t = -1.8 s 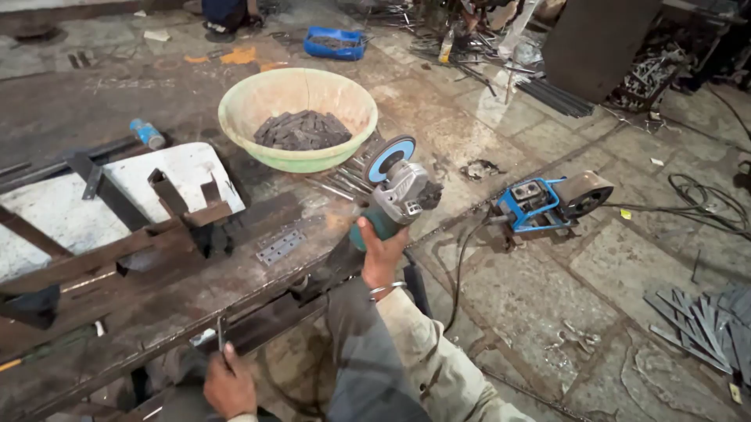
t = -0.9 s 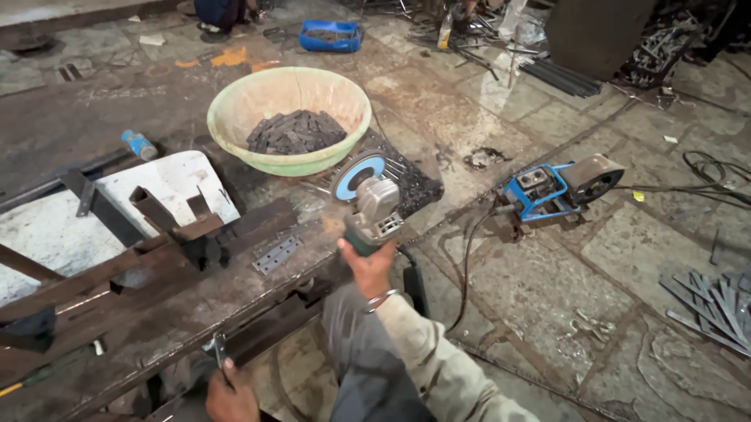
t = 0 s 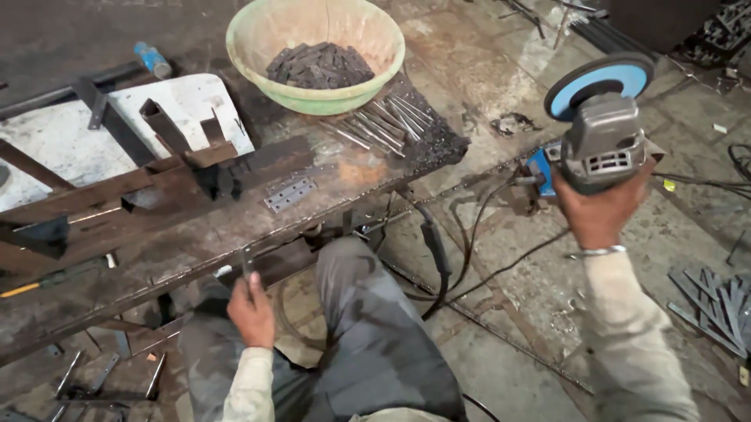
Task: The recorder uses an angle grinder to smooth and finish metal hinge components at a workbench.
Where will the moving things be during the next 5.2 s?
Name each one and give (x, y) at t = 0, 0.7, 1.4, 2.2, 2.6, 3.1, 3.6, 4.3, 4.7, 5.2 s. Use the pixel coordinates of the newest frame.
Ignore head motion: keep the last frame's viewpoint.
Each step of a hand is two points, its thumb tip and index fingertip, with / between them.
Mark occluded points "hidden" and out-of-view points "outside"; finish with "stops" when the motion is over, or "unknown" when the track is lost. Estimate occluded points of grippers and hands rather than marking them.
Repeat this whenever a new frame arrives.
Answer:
angle grinder with blue disc: (602, 138) (499, 213) (447, 228) (439, 230) (451, 237) (451, 225) (452, 208) (461, 219) (444, 203) (460, 210)
metal hinge plate with holes: (246, 266) (373, 200) (382, 214) (385, 219) (383, 213) (393, 222) (398, 224) (392, 210) (393, 215) (388, 210)
left hand: (255, 274)/(256, 284) (377, 214)/(379, 218) (374, 222)/(378, 234) (379, 222)/(381, 236) (375, 220)/(377, 231) (384, 226)/(396, 233) (393, 225)/(400, 231) (386, 217)/(393, 224) stops
right hand: (555, 173)/(640, 154) (485, 234)/(496, 208) (445, 252)/(449, 222) (434, 255)/(439, 222) (447, 261)/(451, 230) (450, 248)/(448, 223) (450, 216)/(448, 205) (463, 248)/(469, 204) (445, 229)/(456, 187) (461, 237)/(471, 198)

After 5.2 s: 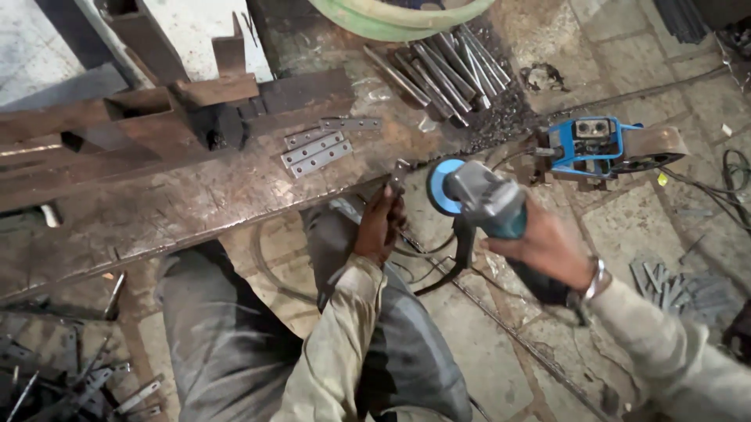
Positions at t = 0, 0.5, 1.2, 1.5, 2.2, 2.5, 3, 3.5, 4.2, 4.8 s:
angle grinder with blue disc: (493, 209) (509, 241) (500, 242) (509, 227) (476, 247) (477, 247) (442, 266) (394, 290) (399, 299) (392, 274)
metal hinge plate with holes: (398, 177) (377, 207) (364, 205) (326, 215) (299, 240) (307, 215) (292, 222) (295, 228) (284, 237) (285, 247)
left hand: (389, 190)/(398, 194) (385, 237)/(395, 258) (389, 246)/(398, 273) (358, 263)/(369, 297) (257, 313)/(319, 348) (275, 292)/(317, 325) (255, 308)/(270, 285) (245, 334)/(243, 318) (237, 321)/(256, 302) (237, 325)/(261, 336)
right hand: (487, 246)/(510, 195) (488, 280)/(508, 221) (487, 293)/(500, 219) (496, 267)/(497, 215) (482, 273)/(453, 232) (479, 280)/(450, 240) (433, 306)/(428, 254) (385, 346)/(393, 268) (401, 361)/(396, 281) (388, 333)/(386, 261)

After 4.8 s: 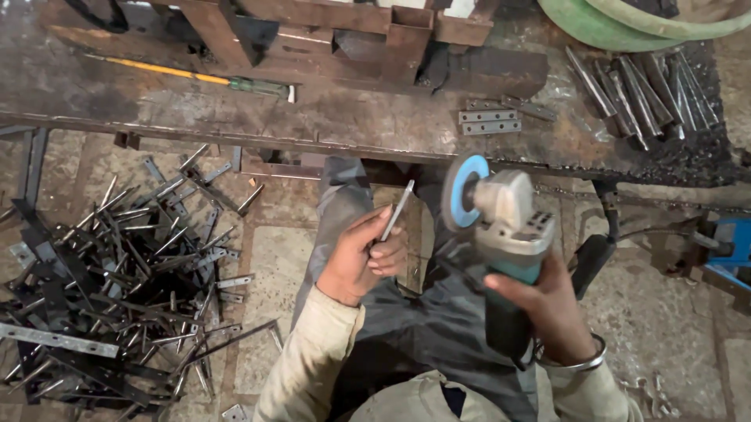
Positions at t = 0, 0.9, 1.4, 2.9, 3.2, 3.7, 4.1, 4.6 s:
angle grinder with blue disc: (509, 238) (517, 240) (519, 237) (536, 241) (555, 233) (521, 201) (495, 191) (499, 188)
metal hinge plate with holes: (397, 211) outside hidden outside stops
metal hinge plate with holes: outside outside hidden (429, 157) (432, 156) (449, 166) (441, 172) (444, 171)
left hand: (383, 212)/(393, 230) outside outside (422, 171)/(424, 178) stops
right hand: (487, 282)/(505, 229) (550, 258)/(497, 229) (546, 258)/(494, 235) (563, 266)/(511, 231) (551, 251)/(532, 222) (494, 230)/(551, 195) (473, 224)/(530, 190) (475, 221)/(533, 187)

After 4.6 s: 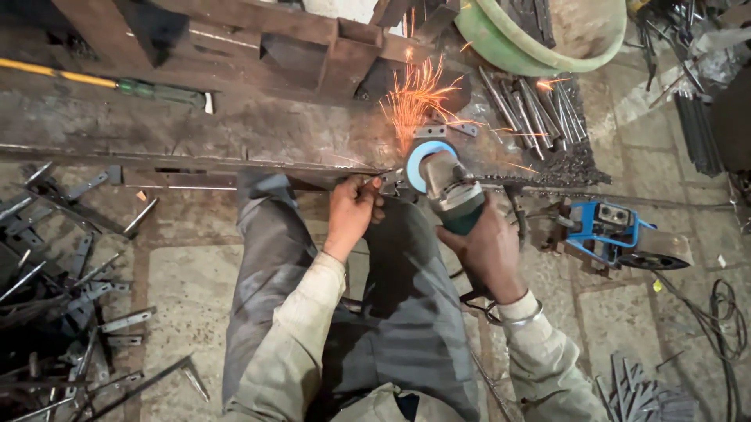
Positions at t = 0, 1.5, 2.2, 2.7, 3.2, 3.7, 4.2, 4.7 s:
angle grinder with blue disc: (453, 199) (484, 196) (468, 220) (465, 215) (475, 224) (470, 219) (454, 192) (446, 191)
left hand: (377, 180)/(379, 188) (378, 179)/(379, 190) (372, 182)/(376, 189) (367, 188)/(371, 189) (362, 185)/(373, 189) (379, 189)/(376, 180) stops
right hand: (435, 232)/(481, 197) (466, 230)/(509, 202) (455, 255)/(500, 212) (449, 255)/(490, 217) (457, 258)/(488, 220) (454, 254)/(489, 223) (441, 224)/(485, 196) (437, 227)/(485, 190)

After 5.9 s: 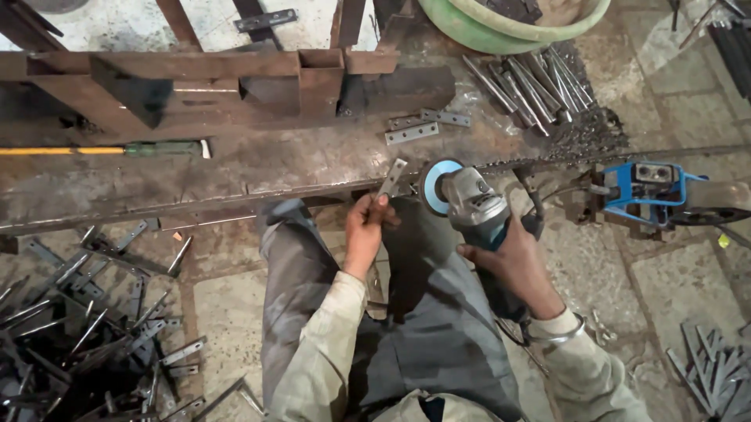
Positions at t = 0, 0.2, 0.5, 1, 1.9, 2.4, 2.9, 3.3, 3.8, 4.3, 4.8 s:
angle grinder with blue disc: (475, 211) (472, 214) (452, 202) (483, 211) (453, 205) (473, 201) (465, 213) (472, 203) (474, 217) (458, 219) (470, 215)
metal hinge plate with holes: (392, 178) (390, 179) (384, 188) (394, 181) (389, 187) (391, 183) (388, 194) stops
left hand: (382, 198)/(387, 206) (381, 197)/(387, 197) (380, 199)/(387, 201) (379, 198)/(387, 203) (385, 200)/(393, 201) (384, 197)/(391, 190) (384, 199)/(388, 203) (387, 200)/(391, 206) (376, 204)/(372, 200) (377, 205)/(370, 211) (376, 201)/(370, 210)
right hand: (462, 249)/(496, 205) (461, 254)/(500, 211) (446, 244)/(478, 194) (471, 246)/(506, 203) (453, 246)/(481, 200) (467, 241)/(496, 192) (467, 253)/(483, 191) (466, 242)/(475, 178) (472, 258)/(500, 197) (461, 262)/(488, 194) (467, 244)/(461, 202)

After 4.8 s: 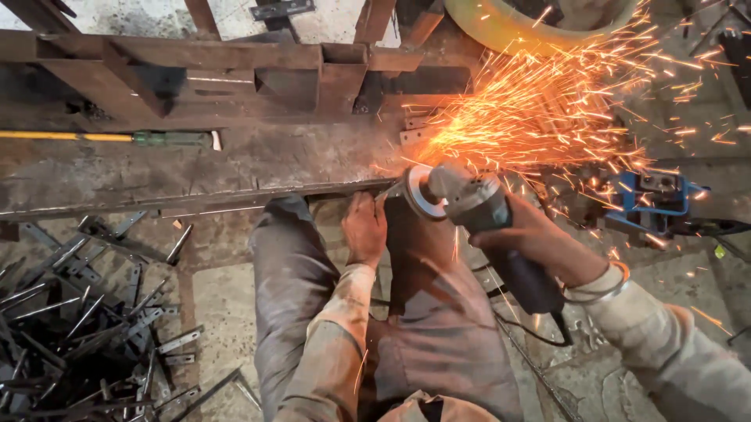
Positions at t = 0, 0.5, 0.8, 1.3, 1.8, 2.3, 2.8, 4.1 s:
angle grinder with blue disc: (479, 213) (493, 218) (474, 212) (484, 207) (499, 206) (508, 229) (506, 227) (458, 207)
metal hinge plate with holes: (391, 189) (401, 185) (394, 191) (396, 188) (388, 178) (401, 189) (383, 175) (386, 191)
right hand: (474, 242)/(469, 200) (484, 248)/(491, 210) (468, 255)/(488, 202) (476, 243)/(489, 194) (484, 232)/(490, 194) (494, 257)/(500, 221) (493, 258)/(499, 227) (457, 250)/(487, 198)

